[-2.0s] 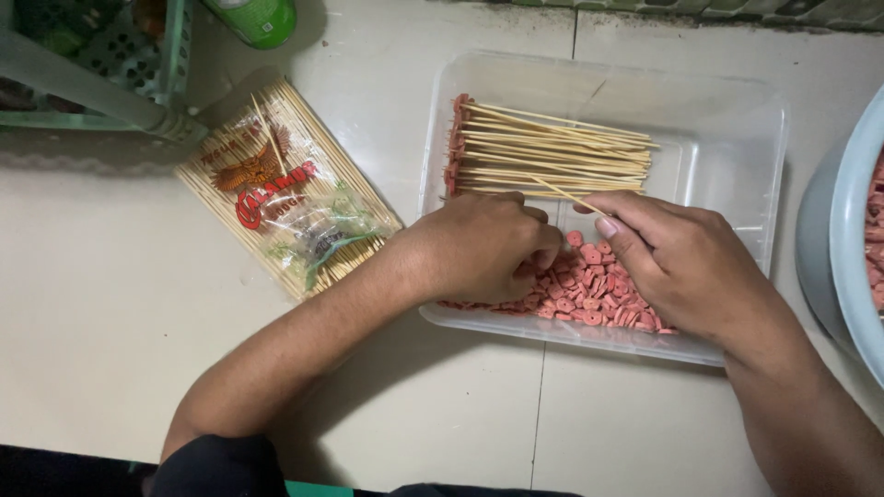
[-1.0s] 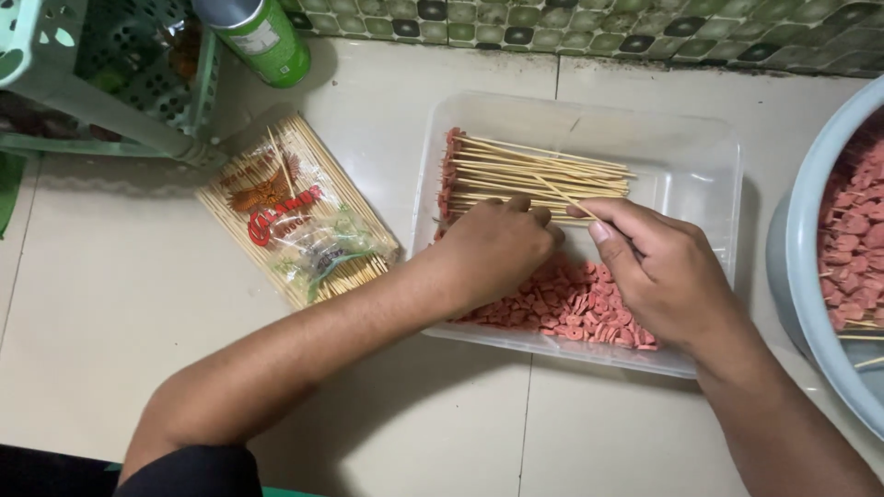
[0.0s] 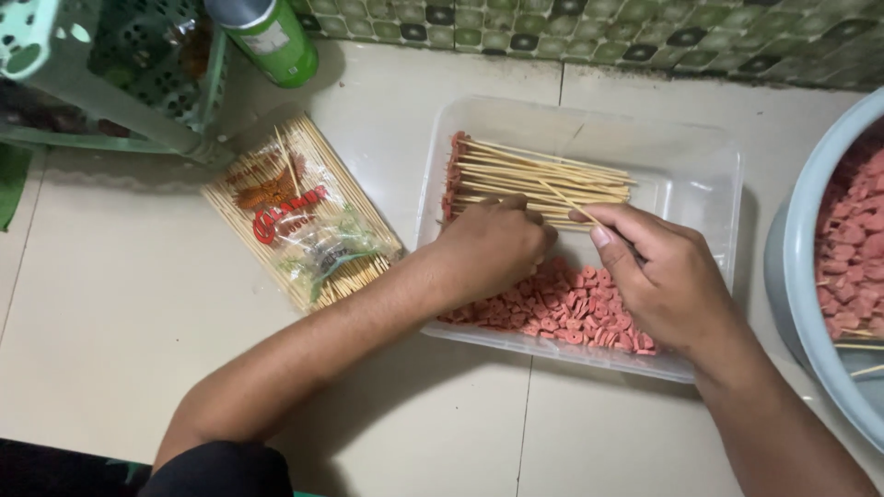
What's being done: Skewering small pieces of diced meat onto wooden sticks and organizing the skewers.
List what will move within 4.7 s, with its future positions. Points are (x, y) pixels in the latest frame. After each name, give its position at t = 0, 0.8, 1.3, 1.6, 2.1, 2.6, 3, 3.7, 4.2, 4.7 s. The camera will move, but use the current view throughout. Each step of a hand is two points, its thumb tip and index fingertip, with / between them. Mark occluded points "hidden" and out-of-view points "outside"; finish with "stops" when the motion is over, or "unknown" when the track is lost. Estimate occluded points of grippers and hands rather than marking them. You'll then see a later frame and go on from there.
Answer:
single wooden skewer: (588, 217) (597, 186) (599, 191) (598, 196) (596, 195) (595, 198) (597, 200) (563, 202) hidden hidden
small pink meat slice: hidden (553, 144) (558, 153) (561, 167) (558, 158) (558, 168) (552, 171) hidden hidden hidden
left hand: (533, 255)/(532, 251) (552, 148)/(559, 122) (560, 163)/(558, 139) (568, 174)/(568, 151) (562, 159)/(566, 144) (557, 160)/(564, 137) (553, 155)/(557, 132) (574, 315)/(555, 309) (568, 314)/(552, 299) (568, 311)/(550, 298)
right hand: (599, 235)/(585, 206) (623, 217)/(616, 197) (620, 218)/(613, 195) (617, 218)/(610, 198) (617, 220)/(610, 200) (609, 223)/(609, 206) (612, 219)/(609, 202) (567, 211)/(567, 198) (521, 165)/(520, 155) (517, 170)/(516, 161)

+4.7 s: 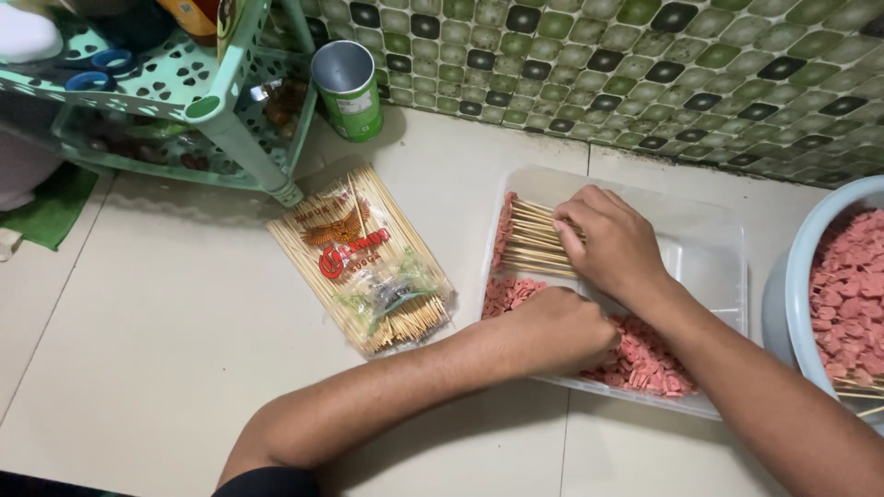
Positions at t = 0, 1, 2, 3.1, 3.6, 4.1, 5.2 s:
left hand: (608, 353)/(588, 341) (606, 319)/(586, 308) (514, 212)/(523, 195) (525, 253)/(524, 242) (375, 319)/(381, 297) (367, 323)/(345, 260) (417, 358)/(367, 270)
right hand: (559, 228)/(559, 220) (557, 225)/(556, 218) (570, 223)/(565, 214) (584, 223)/(582, 211) (475, 380)/(465, 373) (412, 324)/(421, 328) (392, 309)/(405, 304)

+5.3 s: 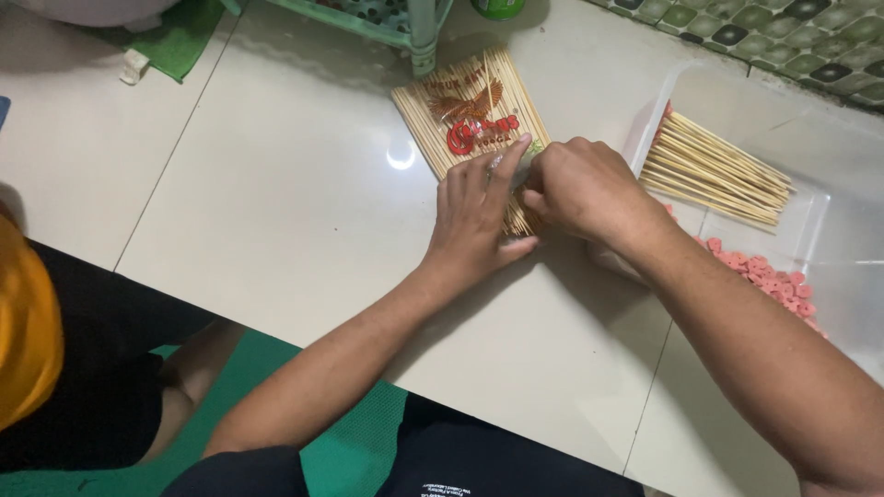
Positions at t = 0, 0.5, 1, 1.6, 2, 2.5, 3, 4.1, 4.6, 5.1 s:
bunch of bare wooden skewers: hidden hidden hidden hidden hidden hidden (529, 190) (624, 232) (858, 235) outside
left hand: (531, 241)/(523, 136) (528, 239)/(523, 137) (528, 238)/(523, 141) (525, 237)/(523, 138) (526, 237)/(522, 141) (528, 238)/(526, 138) (523, 215)/(517, 132) (560, 237)/(522, 131) (652, 230)/(636, 100) outside
right hand: (528, 192)/(537, 195) (523, 196)/(535, 194) (524, 201)/(539, 199) (510, 200)/(532, 195) (515, 198)/(536, 195) (514, 191)/(532, 196) (527, 192)/(542, 211) (683, 270)/(679, 283) outside outside

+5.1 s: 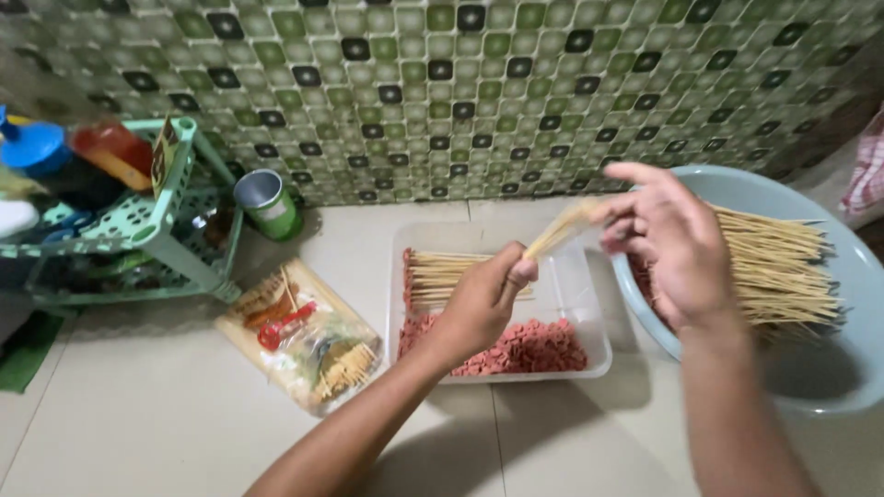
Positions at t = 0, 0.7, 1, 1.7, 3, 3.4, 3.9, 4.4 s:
bunch of bare wooden skewers: (541, 246) (550, 232) (523, 233) (235, 314) (255, 322) (317, 286) (428, 247) (478, 281)
loose wooden skewer: (376, 387) (376, 387) (376, 387) (342, 383) (365, 386) (424, 295) (451, 240) (492, 270)
left hand: (531, 265)/(524, 284) (549, 241)/(561, 262) (519, 244)/(529, 271) (233, 318)/(256, 342) (257, 330)/(283, 344) (321, 302)/(355, 315) (431, 267)/(455, 289) (479, 304)/(494, 327)
right hand: (642, 192)/(612, 173) (573, 256)/(541, 246) (549, 260)/(515, 254) (337, 390)/(342, 388) (393, 418)/(396, 417) (494, 395)/(495, 395) (454, 348)/(454, 341) (510, 291)/(467, 287)

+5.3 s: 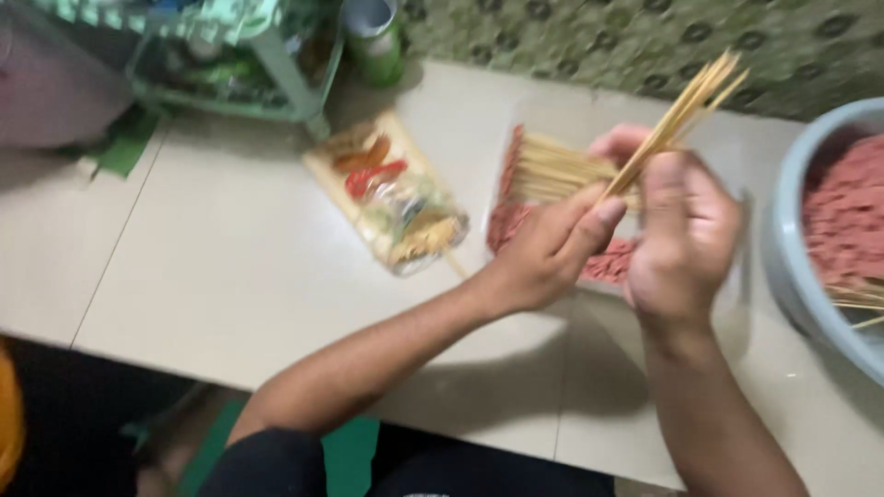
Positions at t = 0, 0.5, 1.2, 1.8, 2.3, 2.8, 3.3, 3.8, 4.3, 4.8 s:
bunch of bare wooden skewers: (642, 159) (381, 164) (427, 206) (437, 152) (697, 202) (689, 136) (707, 143) (740, 143) (776, 148) (745, 104)
loose wooden skewer: (452, 262) (445, 258) (460, 272) (575, 281) (744, 225) (724, 136) (724, 142) hidden hidden hidden
left hand: (611, 207)/(612, 230) (383, 174)/(397, 213) (427, 218)/(432, 244) (431, 175)/(430, 206) (688, 227)/(639, 256) (682, 159)/(663, 198) (732, 153)/(730, 190) (750, 166)/(724, 208) (754, 182)/(768, 202) (792, 114)/(797, 142)
right hand: (666, 155)/(615, 149) (458, 295)/(466, 268) (470, 292)/(485, 296) (654, 310)/(651, 304) (770, 222)/(771, 224) (870, 97)/(830, 108) (715, 204)/(681, 179) (813, 179)/(771, 127) (796, 105)/(751, 133) (771, 180)/(724, 147)

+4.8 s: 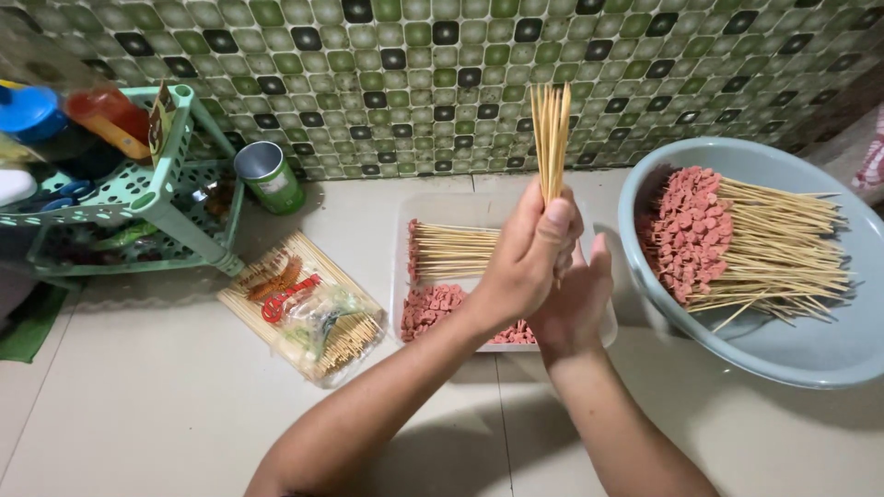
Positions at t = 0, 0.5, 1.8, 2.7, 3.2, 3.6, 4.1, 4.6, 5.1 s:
bunch of bare wooden skewers: (552, 186) (557, 215) (552, 220) (529, 219) (530, 216) (526, 218) (524, 247) (505, 275) (510, 276)
left hand: (558, 202)/(574, 218) (559, 226)/(565, 255) (543, 250)/(545, 279) (526, 244)/(532, 287) (521, 257)/(537, 279) (524, 266)/(529, 296) (429, 291)/(448, 283) (437, 307)/(440, 309) (436, 308)/(439, 311)
right hand: (605, 230)/(568, 211) (617, 199)/(572, 161) (550, 203)/(562, 153) (526, 230)/(501, 220) (519, 220)/(504, 219) (516, 222)/(496, 242) (519, 249)/(515, 260) (504, 286)/(492, 286) (507, 286)/(498, 281)

